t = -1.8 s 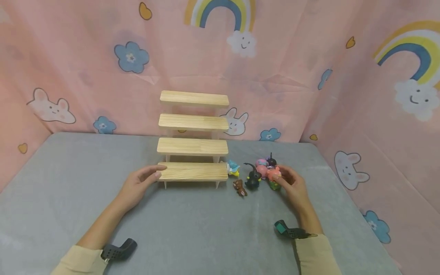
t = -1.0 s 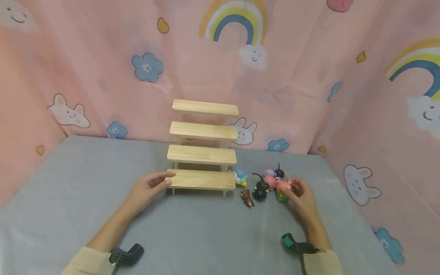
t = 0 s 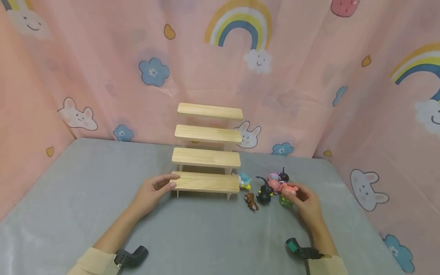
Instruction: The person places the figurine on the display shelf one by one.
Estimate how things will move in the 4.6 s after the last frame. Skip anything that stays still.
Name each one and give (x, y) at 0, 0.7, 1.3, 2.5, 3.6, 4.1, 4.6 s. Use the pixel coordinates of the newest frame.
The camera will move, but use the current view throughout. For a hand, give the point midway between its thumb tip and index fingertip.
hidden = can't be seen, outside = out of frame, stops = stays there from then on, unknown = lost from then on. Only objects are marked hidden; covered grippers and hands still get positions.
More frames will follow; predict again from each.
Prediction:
pink-headed figurine with green body: (288, 195) (288, 195) (294, 192) (268, 147) (238, 154) (227, 163) (219, 170)
right hand: (290, 186) (290, 188) (300, 182) (271, 139) (242, 150) (229, 160) (221, 167)

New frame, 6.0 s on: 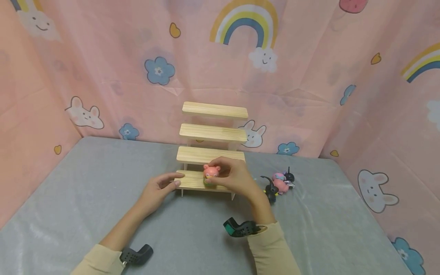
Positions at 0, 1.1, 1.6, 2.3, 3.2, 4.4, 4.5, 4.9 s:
pink-headed figurine with green body: (211, 175) (202, 175) (202, 174) (201, 174) (197, 174) (193, 174) stops
right hand: (212, 174) (208, 173) (206, 172) (205, 171) (201, 172) (198, 173) stops

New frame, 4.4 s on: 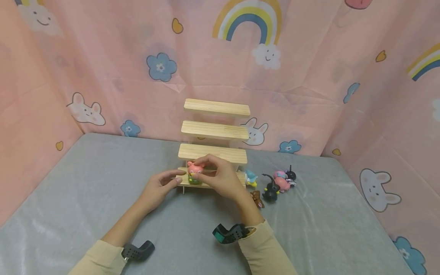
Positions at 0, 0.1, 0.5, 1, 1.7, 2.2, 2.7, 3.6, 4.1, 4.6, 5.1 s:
pink-headed figurine with green body: (195, 172) (194, 173) (191, 173) (189, 174) (184, 176) (181, 177) (178, 179) (173, 183) (169, 186) stops
right hand: (199, 170) (199, 171) (197, 171) (194, 171) (190, 173) (187, 175) (184, 176) (179, 182) (173, 186) stops

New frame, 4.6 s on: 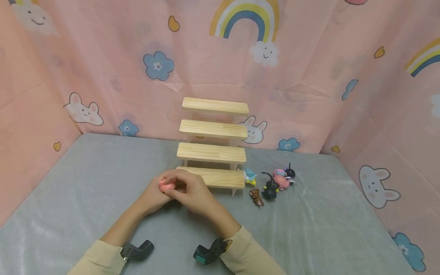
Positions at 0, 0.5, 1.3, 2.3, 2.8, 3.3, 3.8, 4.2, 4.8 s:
pink-headed figurine with green body: (167, 187) (166, 186) (167, 186) (168, 184) (170, 182) (193, 168) (197, 169) stops
right hand: (171, 186) (173, 183) (171, 183) (170, 184) (175, 179) (197, 163) (202, 164) stops

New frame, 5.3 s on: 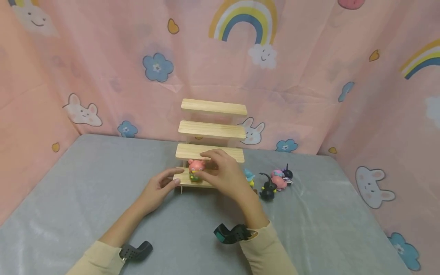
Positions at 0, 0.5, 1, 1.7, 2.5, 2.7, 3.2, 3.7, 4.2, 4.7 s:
right hand: (205, 164) (233, 164) (267, 176) (272, 180) (270, 190) (270, 191) (269, 187) (272, 180) stops

